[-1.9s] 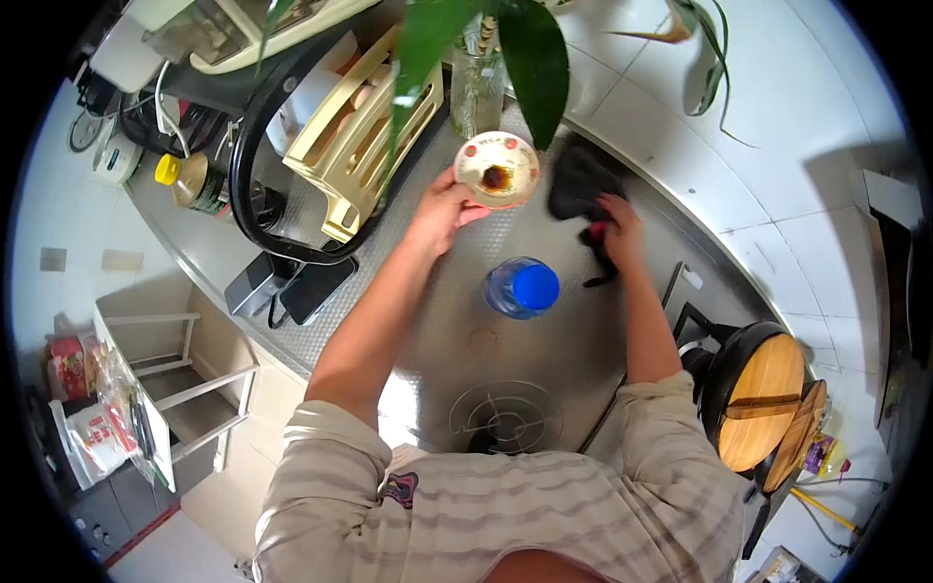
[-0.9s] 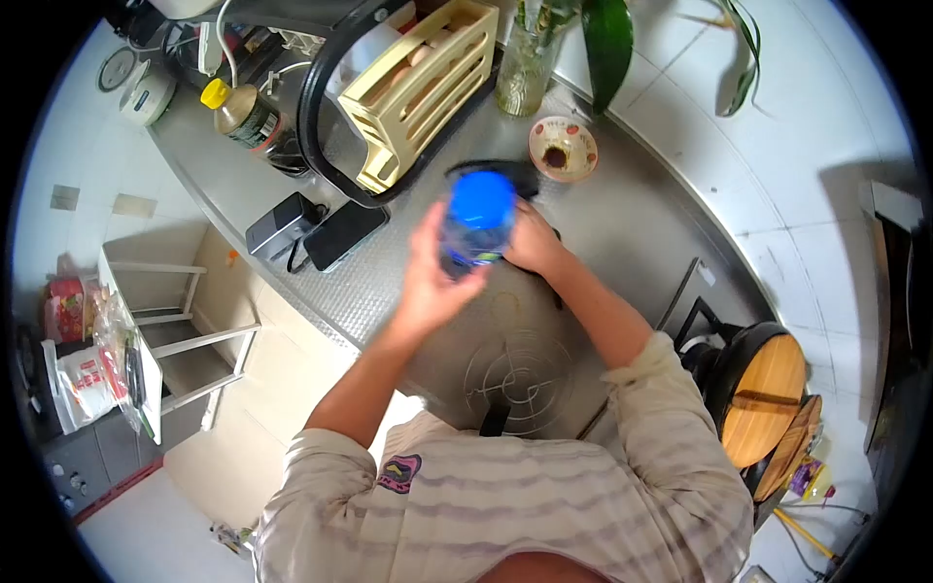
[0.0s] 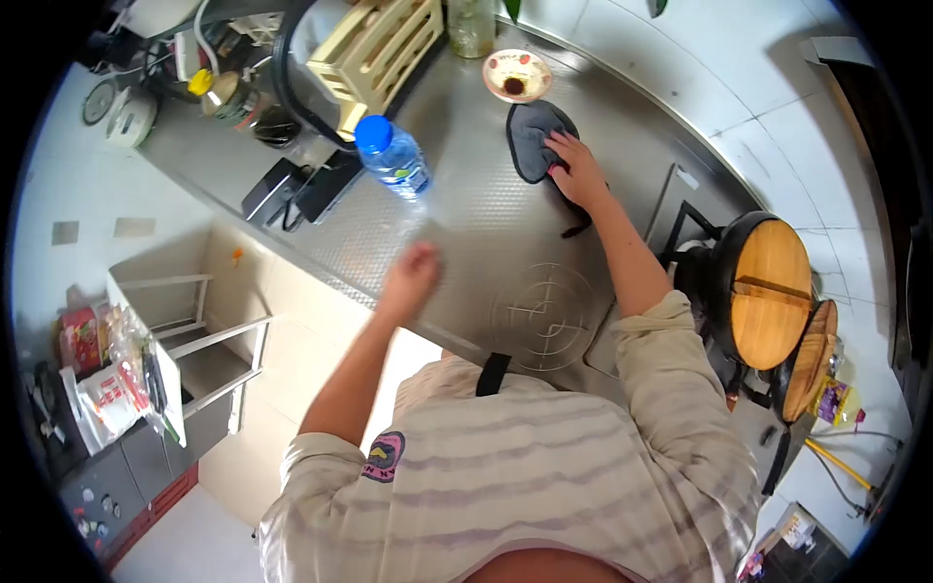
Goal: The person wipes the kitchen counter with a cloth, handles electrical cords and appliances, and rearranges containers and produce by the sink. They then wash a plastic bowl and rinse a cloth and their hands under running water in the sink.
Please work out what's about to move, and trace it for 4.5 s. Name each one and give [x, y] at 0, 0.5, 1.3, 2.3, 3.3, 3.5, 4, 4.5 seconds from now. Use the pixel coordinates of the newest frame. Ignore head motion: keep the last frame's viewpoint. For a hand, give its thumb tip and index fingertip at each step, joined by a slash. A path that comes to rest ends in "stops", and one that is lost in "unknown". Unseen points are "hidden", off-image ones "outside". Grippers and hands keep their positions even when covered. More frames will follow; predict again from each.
gray and pink cloth: [541, 141] [471, 224] [538, 338] [730, 441] [768, 445] [763, 433] [750, 476] [700, 557]
round wire steamer rack: [542, 316] [452, 379] [489, 249] [543, 388] [528, 254] stops
small pink cap: hidden hidden [733, 488] [733, 488] [733, 488] [733, 488] [745, 493] [759, 498]
left hand: [434, 260]/[435, 253] [424, 371]/[438, 361] [439, 287]/[442, 264] [572, 368]/[582, 352] [693, 461]/[701, 460] [734, 502]/[744, 499] [733, 492]/[734, 493] [738, 491]/[746, 491]
right hand: [558, 168]/[546, 142] [485, 273]/[476, 260] [533, 379]/[530, 367] [725, 457]/[729, 450] [756, 445]/[759, 442] [748, 436]/[756, 432] [728, 487]/[735, 480] [694, 563]/[696, 560]

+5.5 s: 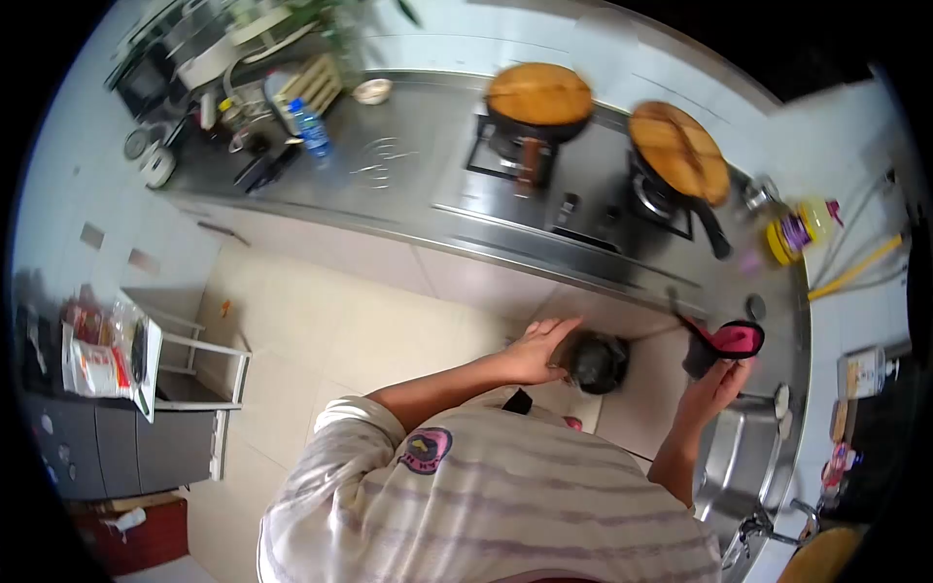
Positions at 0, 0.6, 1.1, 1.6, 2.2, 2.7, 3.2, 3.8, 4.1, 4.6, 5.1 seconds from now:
gray and pink cloth: [720, 344] [244, 223] [164, 203] [155, 182] [168, 177] [183, 133] [176, 151] [178, 164] [162, 161] [191, 157] [218, 147]
left hand: [559, 371]/[575, 317] [246, 260]/[243, 238] [165, 216]/[177, 203] [151, 222]/[154, 219] [163, 177]/[169, 170] [159, 181]/[165, 172] [160, 185]/[166, 176] [170, 187]/[174, 179] [161, 176]/[163, 166] [171, 178]/[174, 170] [187, 174]/[191, 167]
right hand: [725, 353]/[725, 343] [260, 214]/[255, 194] [183, 220]/[174, 211] [169, 184]/[167, 179] [176, 189]/[171, 186] [190, 142]/[192, 137] [186, 156]/[185, 152] [184, 174]/[182, 173] [163, 174]/[164, 169] [191, 174]/[193, 167] [224, 165]/[225, 153]

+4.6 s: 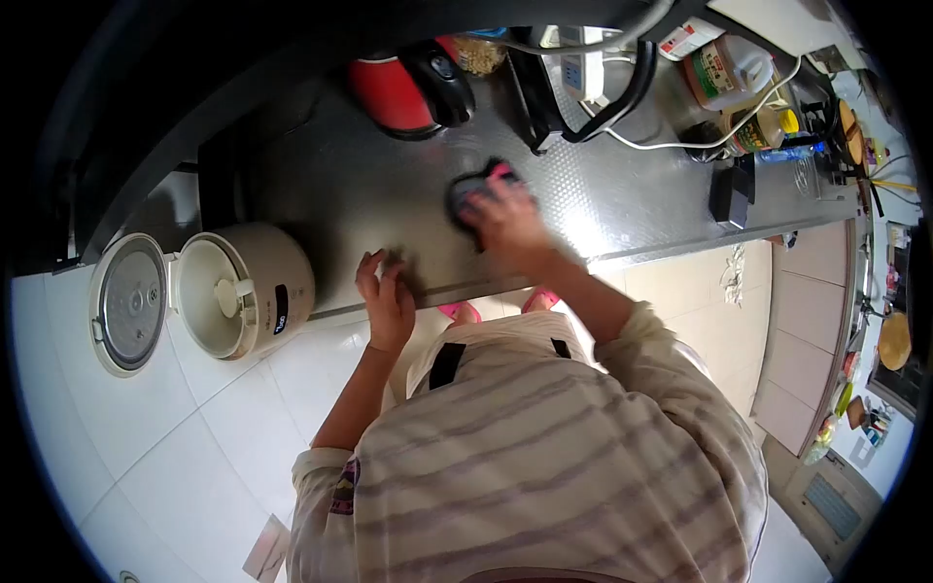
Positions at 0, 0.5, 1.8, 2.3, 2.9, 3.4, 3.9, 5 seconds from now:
gray and pink cloth: [484, 197] [672, 166] [677, 185] [675, 181] [671, 188] stops
small seasoning spoon with cream handle: hidden [615, 97] [658, 92] [680, 79] [691, 83] [703, 110] [683, 153] [682, 142]
clear seasoning box: [635, 27] [635, 27] [635, 27] [635, 27] [635, 27] [637, 34] [633, 113] [650, 131]
left hand: [397, 289]/[401, 264] [537, 249]/[554, 225] [642, 87]/[652, 85] [673, 98]/[670, 59] [642, 39]/[637, 45] [640, 19]/[639, 29] [650, 139]/[655, 143] [641, 140]/[666, 119]
right hand: [481, 235]/[466, 215] [673, 195]/[671, 170] [673, 212]/[668, 194] [672, 210]/[667, 191] [681, 87]/[685, 82] [687, 108]/[688, 104] [678, 159]/[683, 146] [674, 153]/[680, 139]

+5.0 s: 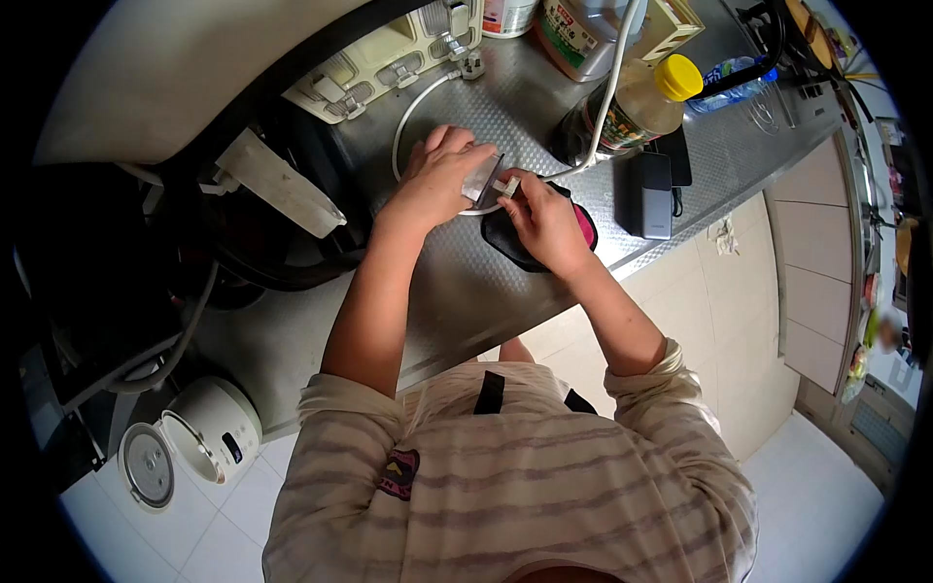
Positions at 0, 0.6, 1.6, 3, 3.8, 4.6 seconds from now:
small seasoning spoon with cream handle: [506, 187] [513, 189] [479, 298] [414, 331] [396, 338] [449, 340]
clear seasoning box: [478, 175] [486, 181] [445, 297] [369, 336] [375, 336] [416, 335]
left hand: [467, 195]/[490, 150] [476, 200]/[498, 157] [447, 318]/[449, 269] [372, 361]/[362, 314] [381, 358]/[371, 312] [408, 364]/[420, 309]
right hand: [505, 202]/[510, 178] [526, 168]/[505, 190] [489, 294]/[491, 285] [419, 341]/[413, 321] [407, 352]/[394, 334] [444, 374]/[424, 298]

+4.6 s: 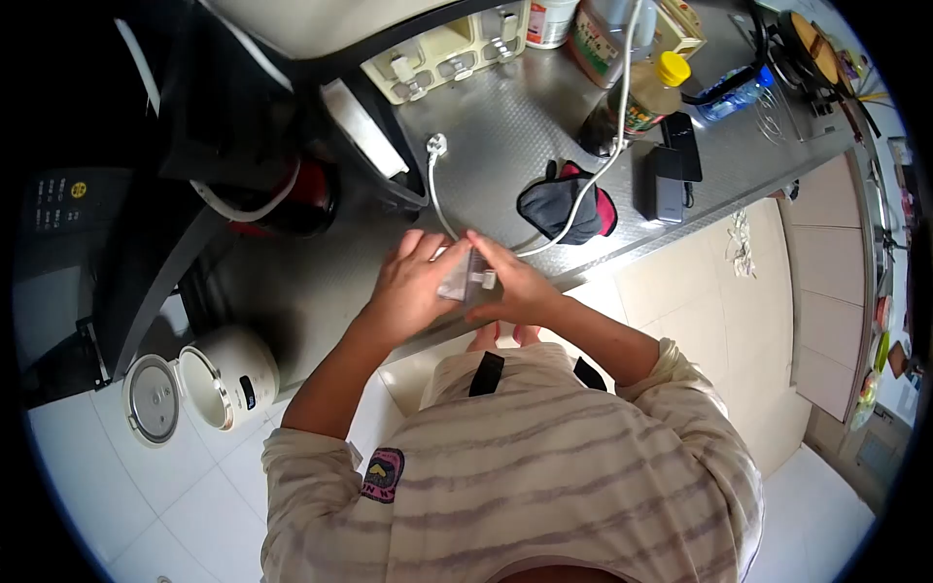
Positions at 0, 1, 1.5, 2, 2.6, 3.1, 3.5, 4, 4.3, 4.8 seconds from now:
gray and pink cloth: [566, 204] [566, 204] [566, 204] [565, 205] [460, 110] [454, 238] [344, 203] [446, 243] [471, 185] [460, 231]
white power cord with plug: [528, 252] [528, 252] [528, 252] [507, 211] [610, 98] [514, 124] [488, 165] [455, 170] [434, 170] [499, 145]
small seasoning spoon with cream handle: [485, 278] [496, 80] hidden hidden hidden hidden hidden hidden hidden hidden
clear seasoning box: [456, 273] [483, 73] hidden hidden hidden hidden hidden hidden hidden hidden
left hand: [446, 297]/[465, 243] [461, 278]/[470, 244] [468, 263]/[478, 234] [473, 233]/[480, 223] [458, 59]/[484, 40] [447, 80]/[468, 65] [447, 114]/[474, 95] [434, 106]/[454, 88] [432, 99]/[450, 82] [479, 84]/[486, 63]
right hand: [477, 314]/[469, 235] [457, 85]/[505, 51] [447, 57]/[472, 31] [596, 220]/[610, 194] [456, 119]/[450, 90] [470, 253]/[449, 237] [341, 238]/[329, 221] [453, 269]/[438, 253] [454, 183]/[452, 165] [466, 244]/[456, 224]

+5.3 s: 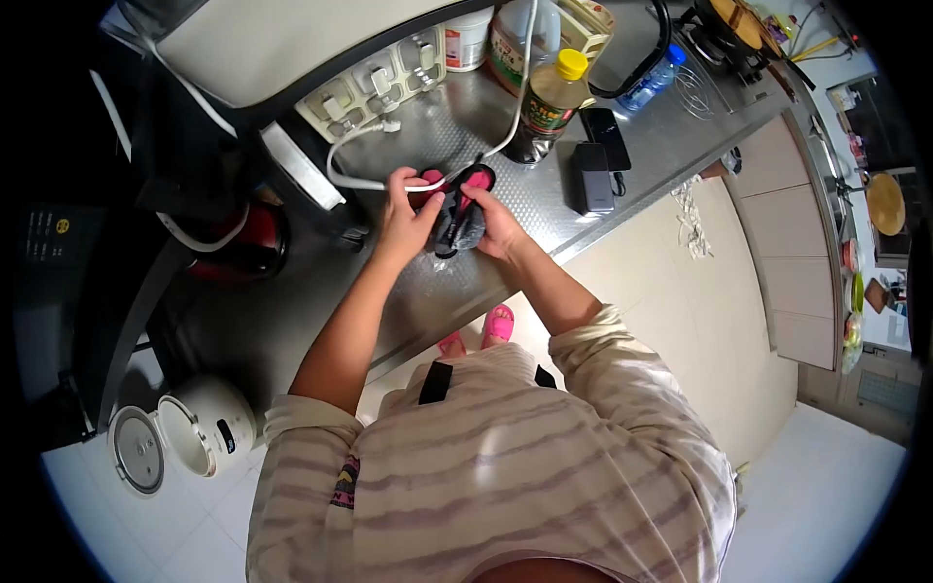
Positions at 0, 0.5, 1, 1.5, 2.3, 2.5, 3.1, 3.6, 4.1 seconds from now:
gray and pink cloth: [453, 208] [461, 189] [449, 229] [339, 287] [374, 289] [440, 267] [401, 248] [427, 253] [433, 233]
white power cord with plug: [408, 187] [456, 197] stops
left hand: [440, 197]/[415, 168] [398, 183]/[386, 129] [406, 229]/[426, 179] [317, 318]/[318, 281] [394, 327]/[370, 303] [462, 299]/[434, 278] [451, 342]/[450, 323] [452, 283]/[444, 247] [428, 249]/[417, 236]
right hand: [465, 185]/[447, 194] [515, 184]/[506, 163] [465, 271]/[449, 242] [375, 294]/[344, 286] [400, 260]/[381, 275] [450, 253]/[425, 251] [412, 260]/[397, 251] [446, 274]/[424, 257] [441, 238]/[427, 220]

